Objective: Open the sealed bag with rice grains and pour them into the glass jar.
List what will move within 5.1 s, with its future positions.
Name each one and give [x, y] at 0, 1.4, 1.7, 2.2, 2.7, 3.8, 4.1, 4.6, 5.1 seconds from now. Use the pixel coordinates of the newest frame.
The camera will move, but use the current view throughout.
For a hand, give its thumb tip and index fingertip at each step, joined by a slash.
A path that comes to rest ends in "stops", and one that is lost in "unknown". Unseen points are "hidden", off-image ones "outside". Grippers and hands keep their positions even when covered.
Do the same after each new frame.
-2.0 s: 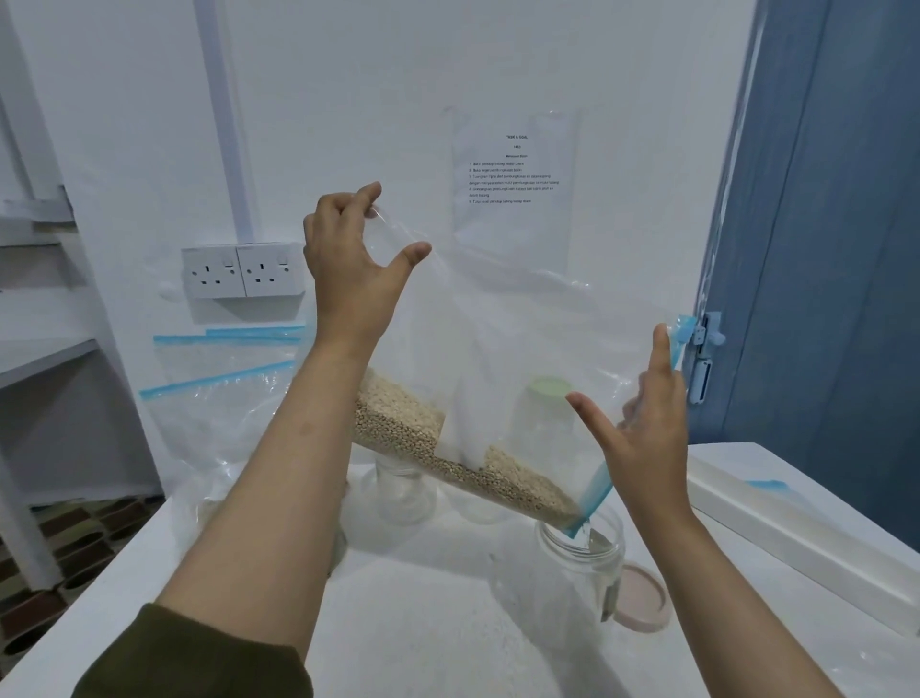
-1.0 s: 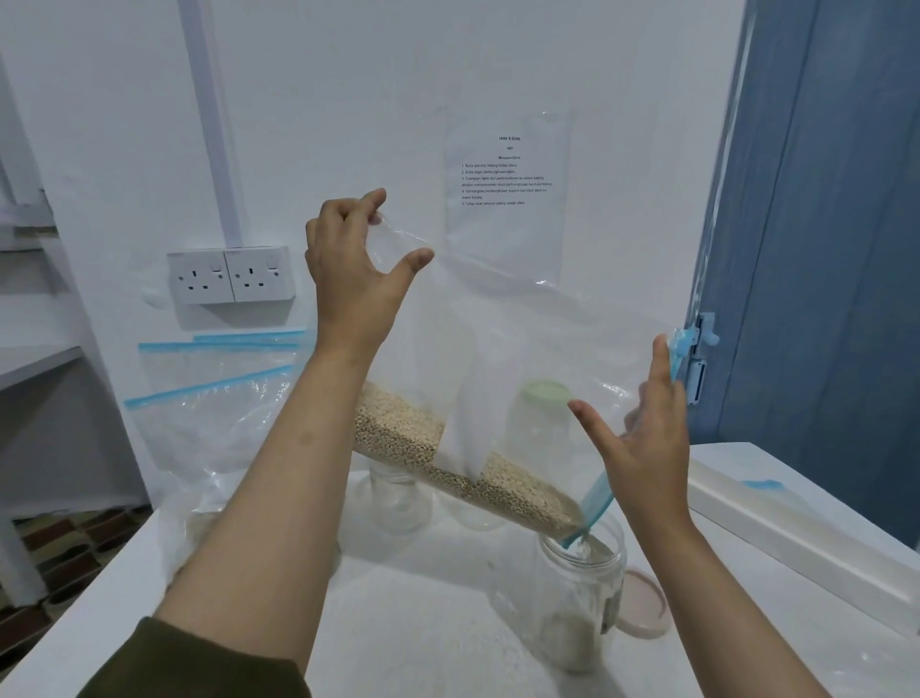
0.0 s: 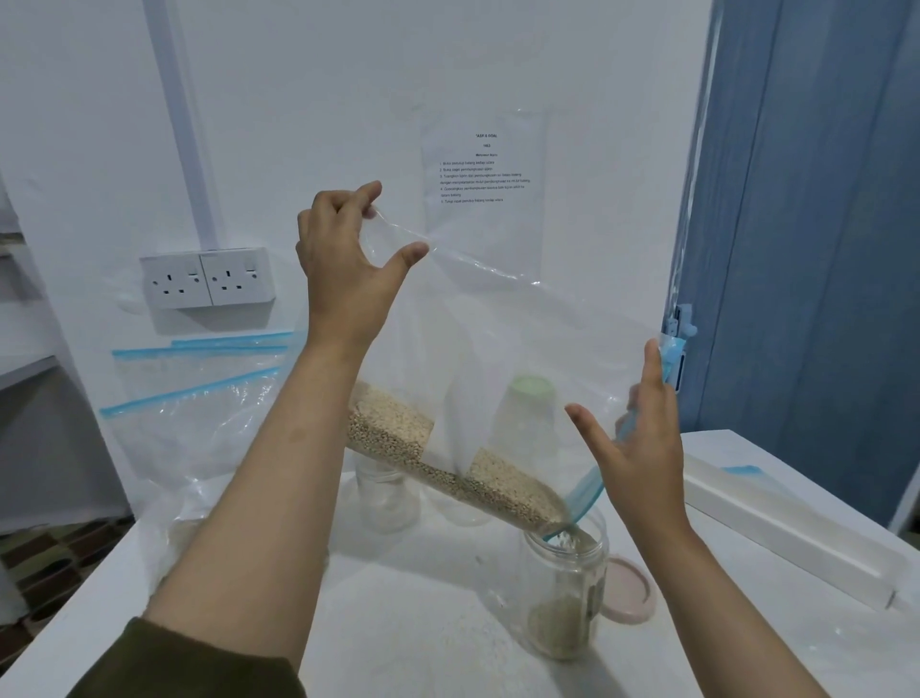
clear zip bag with blue seal: [486, 389] [489, 389] [489, 386] [489, 386] [488, 385] [491, 381] [494, 380] [497, 378] [501, 376]
left hand: [428, 241]/[381, 189] [440, 238]/[394, 181] [444, 238]/[400, 178] [444, 238]/[400, 181] [441, 237]/[398, 180] [454, 242]/[412, 185] [459, 240]/[416, 183] [463, 231]/[417, 176] [467, 228]/[422, 173]
right hand: [575, 403]/[657, 339] [587, 401]/[665, 340] [589, 401]/[667, 340] [586, 401]/[663, 339] [584, 402]/[643, 340] [540, 371]/[569, 312] [548, 367]/[578, 301] [555, 364]/[586, 295] [559, 364]/[589, 294]

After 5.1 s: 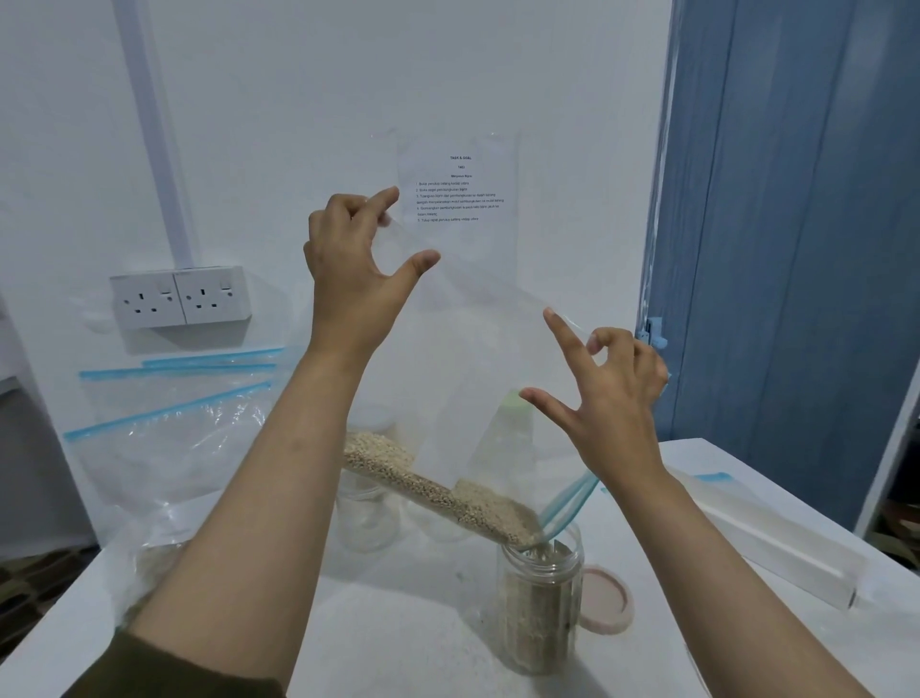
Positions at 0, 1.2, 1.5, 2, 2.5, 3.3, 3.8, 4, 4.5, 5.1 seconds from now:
clear zip bag with blue seal: [474, 391] [481, 390] [484, 390] [488, 385] [484, 382] [465, 386] [473, 373] [477, 369] stops
left hand: [439, 249]/[395, 196] [454, 248]/[413, 193] [456, 245]/[416, 191] [468, 244]/[429, 189] [463, 250]/[403, 179] [401, 366]/[304, 316] [416, 338]/[332, 275] [421, 329]/[338, 264] [428, 326]/[346, 261] [427, 327]/[339, 260]
right hand: [530, 379]/[558, 311] [539, 380]/[567, 312] [540, 379]/[571, 311] [526, 352]/[557, 282] [525, 352]/[539, 291] [528, 360]/[547, 300] [545, 350]/[571, 290] [552, 349]/[580, 287] stops

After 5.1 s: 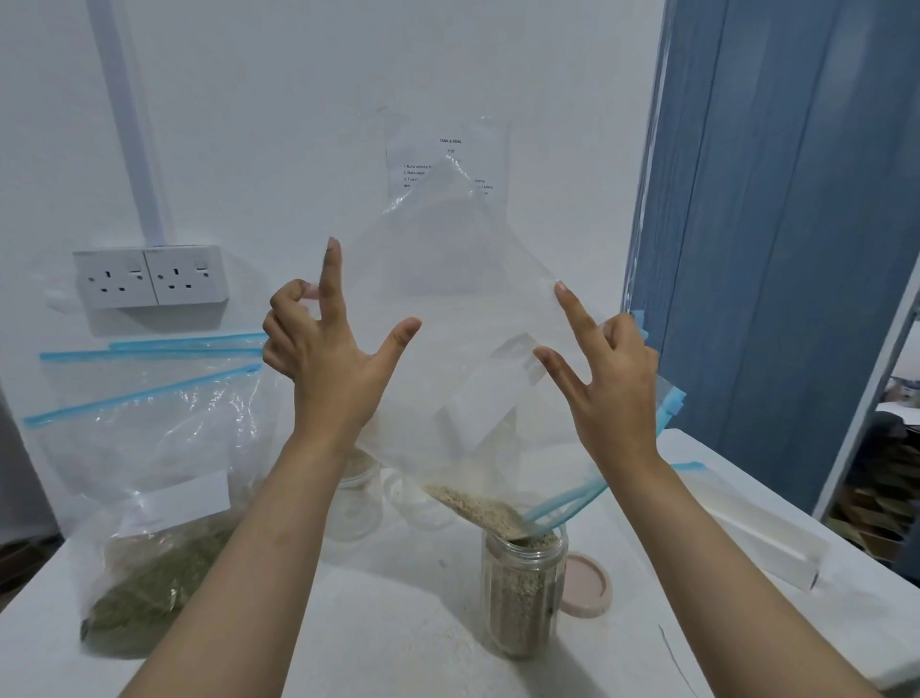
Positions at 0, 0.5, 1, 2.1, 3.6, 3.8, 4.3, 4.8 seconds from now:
clear zip bag with blue seal: [471, 354] [464, 376] [471, 359] [487, 352] [506, 345] [511, 342] [513, 345] [533, 337]
left hand: [417, 313]/[326, 240] [392, 367]/[273, 348] [388, 339]/[289, 300] [349, 335]/[302, 310] [421, 325]/[341, 282] [425, 322]/[344, 278] [443, 329]/[333, 291] [495, 367]/[401, 315]
right hand: [548, 339]/[577, 281] [550, 356]/[585, 295] [554, 348]/[583, 292] [579, 352]/[614, 302] [607, 352]/[644, 303] [612, 353]/[646, 304] [610, 355]/[646, 306] [598, 381]/[655, 317]

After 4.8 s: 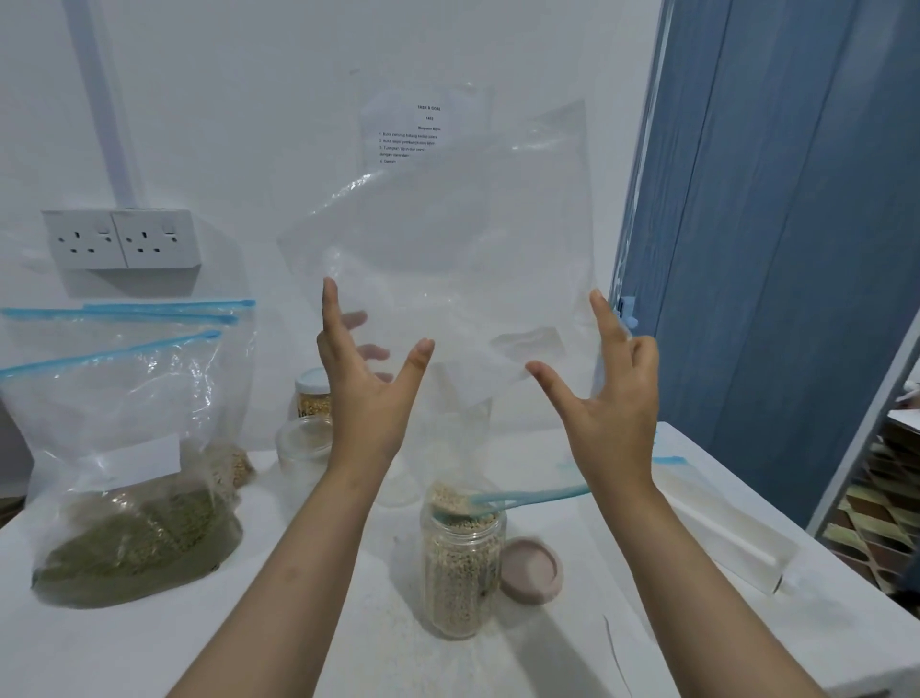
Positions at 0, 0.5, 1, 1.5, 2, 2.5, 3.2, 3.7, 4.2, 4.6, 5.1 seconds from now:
clear zip bag with blue seal: [467, 309] [498, 313] [507, 312] [513, 312] [516, 315] [523, 328] [512, 326] [509, 326] [507, 328] [515, 322] [592, 412]
left hand: [428, 340]/[328, 280] [454, 331]/[363, 262] [464, 325]/[379, 255] [458, 325]/[377, 256] [439, 372]/[367, 305] [437, 476]/[443, 416] [447, 483]/[447, 414] [440, 488]/[451, 414] [443, 479]/[452, 411] [458, 479]/[453, 403] [492, 433]/[511, 423]
right hand: [535, 359]/[601, 294] [555, 359]/[620, 299] [559, 362]/[624, 301] [563, 361]/[624, 302] [568, 365]/[632, 308] [569, 379]/[634, 323] [565, 371]/[631, 313] [566, 370]/[634, 315] [565, 371]/[631, 315] [570, 370]/[635, 315] [639, 389]/[655, 353]

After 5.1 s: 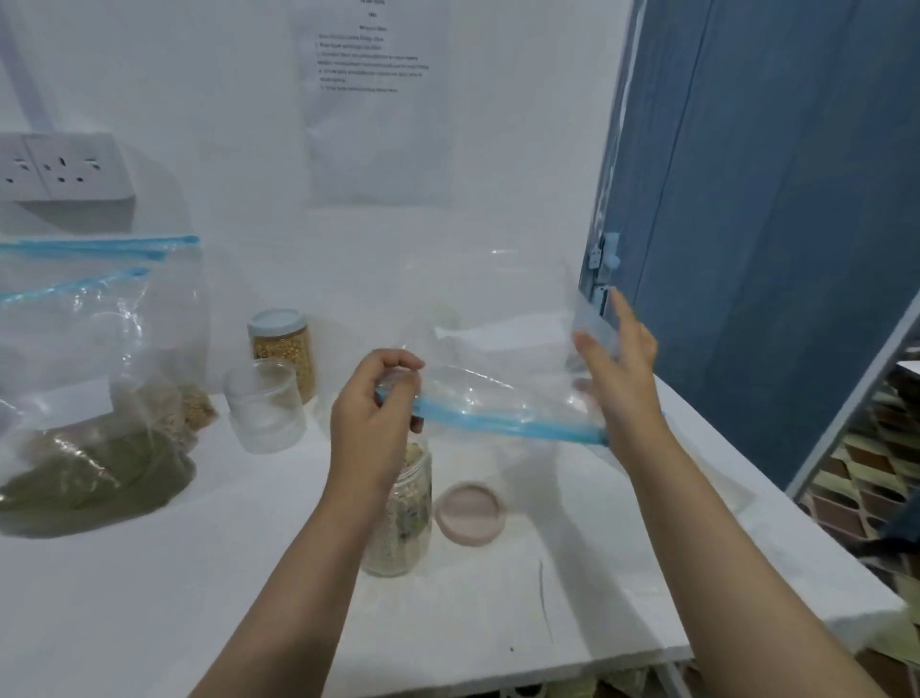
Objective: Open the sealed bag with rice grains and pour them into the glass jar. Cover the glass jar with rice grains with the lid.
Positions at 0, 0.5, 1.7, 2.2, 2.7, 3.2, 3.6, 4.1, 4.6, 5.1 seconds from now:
clear zip bag with blue seal: [503, 353] [597, 386] [606, 475] [618, 494] [622, 479] stops
pink jar lid: [470, 514] [470, 514] [470, 514] [470, 514] [470, 514] [470, 514] [470, 514] [460, 473] [395, 437] [383, 450]
long white box: [704, 468] [704, 468] [671, 392] [672, 442] [664, 460] stops
left hand: [406, 375]/[421, 364] [481, 295]/[495, 298] [549, 410]/[519, 371] [604, 448]/[563, 425] [623, 483]/[581, 455] [613, 439]/[593, 410] [486, 433]/[459, 402] [409, 449]/[371, 400] [341, 425]/[356, 402] [336, 434]/[360, 413]
right hand: [580, 329]/[602, 290] [681, 348]/[702, 299] [660, 396]/[676, 350] [665, 438]/[661, 395] [658, 467]/[663, 426] [630, 449]/[629, 405] [491, 477]/[484, 430] [445, 483]/[471, 429] [372, 442]/[416, 371] [407, 412]/[418, 384]

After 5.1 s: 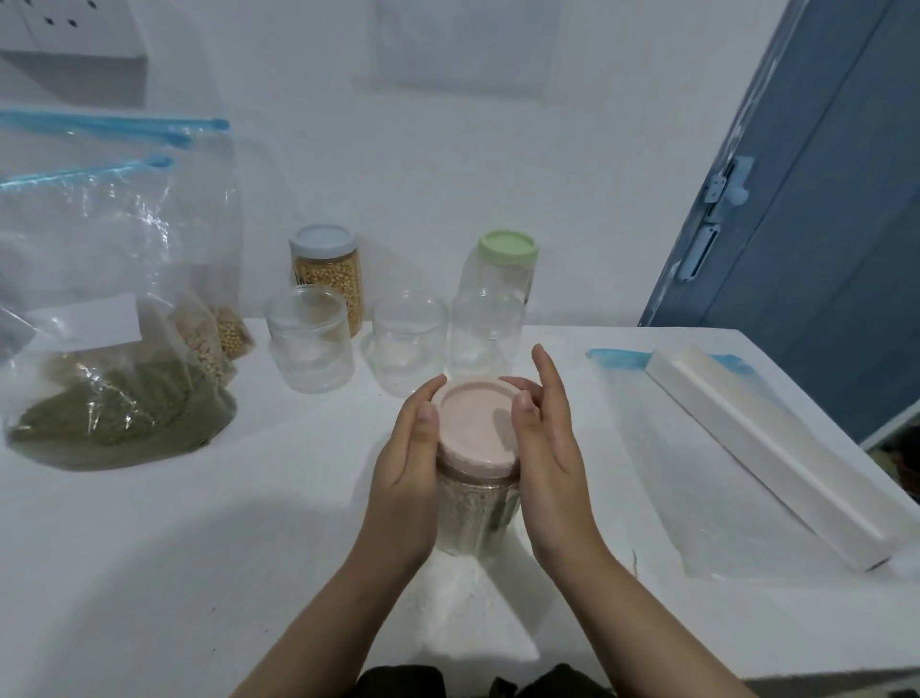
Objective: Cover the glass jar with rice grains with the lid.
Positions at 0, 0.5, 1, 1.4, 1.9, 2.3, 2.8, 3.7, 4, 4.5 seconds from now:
glass jar for rice: [474, 496] [475, 497] [475, 495] [474, 491] [475, 492] [487, 420] [445, 189] [416, 276] stops
pink jar lid: [479, 425] [482, 428] [483, 429] [480, 429] [482, 429] [483, 345] [440, 106] [410, 243] stops
left hand: [423, 402]/[449, 375] [455, 410]/[447, 377] [434, 405]/[455, 385] [458, 422]/[447, 384] [461, 417]/[444, 367] [450, 337]/[455, 294] [410, 117]/[412, 75] [389, 239]/[398, 229] [398, 234]/[392, 215] [487, 226]/[479, 213]
right hand: [521, 385]/[527, 345] [542, 394]/[510, 391] [535, 396]/[507, 395] [527, 393]/[500, 381] [518, 394]/[505, 372] [518, 322]/[495, 307] [470, 90]/[457, 78] [430, 218]/[428, 231] [442, 218]/[435, 228] [538, 213]/[526, 211]

